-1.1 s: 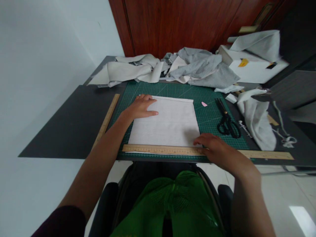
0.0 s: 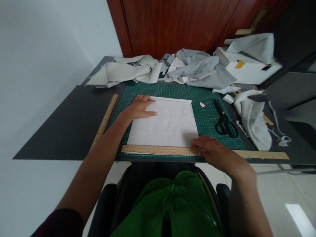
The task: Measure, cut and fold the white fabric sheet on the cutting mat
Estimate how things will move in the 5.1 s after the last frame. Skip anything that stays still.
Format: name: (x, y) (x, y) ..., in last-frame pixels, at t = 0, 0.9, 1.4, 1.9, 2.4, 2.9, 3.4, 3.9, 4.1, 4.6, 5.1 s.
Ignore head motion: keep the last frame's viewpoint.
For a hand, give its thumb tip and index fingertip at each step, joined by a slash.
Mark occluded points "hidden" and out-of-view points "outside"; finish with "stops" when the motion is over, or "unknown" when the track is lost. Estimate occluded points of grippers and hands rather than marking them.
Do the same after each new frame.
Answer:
long wooden ruler: (204, 152) (191, 149) (191, 149) (193, 150) stops
crumpled off-white fabric piece: (254, 119) (250, 113) (252, 110) (255, 119) stops
right hand: (202, 151)/(194, 154) (252, 136)/(253, 135) (261, 124)/(267, 121) (199, 152)/(190, 147) (199, 153)/(189, 147) (200, 155)/(192, 149) (202, 154)/(190, 147) (199, 160)/(195, 156) (197, 160)/(194, 158) (198, 160)/(194, 160) (164, 169)/(171, 144)

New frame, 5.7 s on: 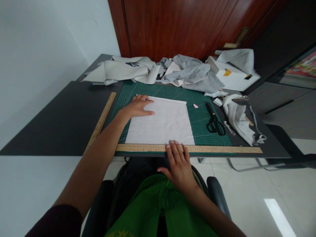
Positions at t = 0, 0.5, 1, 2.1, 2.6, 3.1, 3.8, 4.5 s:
left hand: (154, 114)/(155, 103) (153, 115)/(154, 104) (153, 116)/(155, 105) (153, 116)/(154, 105) (154, 117)/(155, 106) (140, 104)/(144, 105) (137, 107)/(142, 105) (141, 111)/(142, 105)
right hand: (158, 168)/(167, 145) (168, 160)/(165, 147) (177, 155)/(164, 148) (182, 156)/(170, 150) stops

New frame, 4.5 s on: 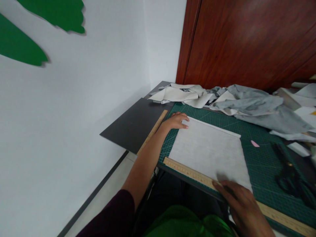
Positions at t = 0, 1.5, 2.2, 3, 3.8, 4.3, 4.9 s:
long wooden ruler: (240, 197) (236, 193) (261, 202) (253, 209) (265, 210) (246, 184) (246, 185)
left hand: (186, 128)/(189, 123) (217, 157)/(221, 153) (212, 180)/(215, 182) (215, 183)/(216, 180) (216, 184)/(218, 176) (215, 186)/(223, 177) (212, 187)/(219, 189)
right hand: (232, 199)/(214, 185) (231, 199)/(213, 183) (232, 195)/(215, 179) (263, 203)/(250, 192) outside/(303, 227) (275, 200)/(271, 189) (269, 192)/(258, 186)

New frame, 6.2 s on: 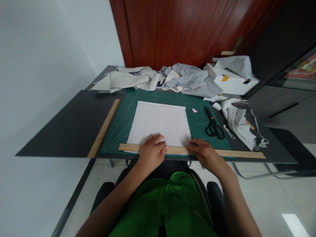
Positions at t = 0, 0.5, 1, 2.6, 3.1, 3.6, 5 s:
left hand: (166, 147)/(168, 146) (167, 146)/(166, 148) (168, 148)/(165, 151) (170, 151)/(165, 151) (170, 151)/(166, 151) (168, 148)/(166, 150) (168, 155)/(170, 152)
right hand: (195, 150)/(185, 148) (192, 150)/(186, 148) (192, 151)/(187, 150) (193, 155)/(190, 153) (193, 156)/(189, 152) (206, 150)/(201, 148) (188, 154)/(179, 150)

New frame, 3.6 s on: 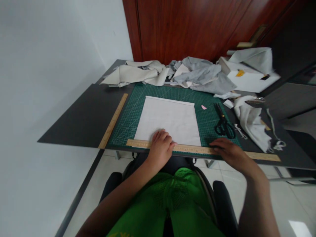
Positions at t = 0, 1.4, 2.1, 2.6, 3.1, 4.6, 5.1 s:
left hand: (174, 143)/(172, 145) (174, 150)/(177, 147) (174, 151)/(176, 149) (174, 150)/(176, 149) (175, 150)/(175, 149) (173, 150)/(175, 151) (167, 150)/(172, 152)
right hand: (214, 148)/(209, 146) (194, 150)/(185, 146) (206, 152)/(197, 146) (207, 152)/(197, 148) (207, 153)/(198, 147) (185, 162)/(184, 148) (170, 162)/(169, 153)

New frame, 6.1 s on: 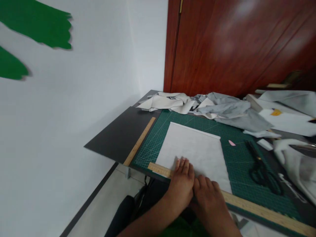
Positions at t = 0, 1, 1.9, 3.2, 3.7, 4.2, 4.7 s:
left hand: (192, 179)/(193, 166) (172, 162)/(172, 147) (136, 145)/(129, 148) (145, 142)/(135, 145) (143, 142)/(137, 143) (144, 142)/(139, 143) (143, 140)/(140, 138)
right hand: (195, 191)/(191, 185) (197, 181)/(189, 179) (194, 181)/(187, 177) (192, 181)/(189, 180) (194, 181)/(189, 180) stops

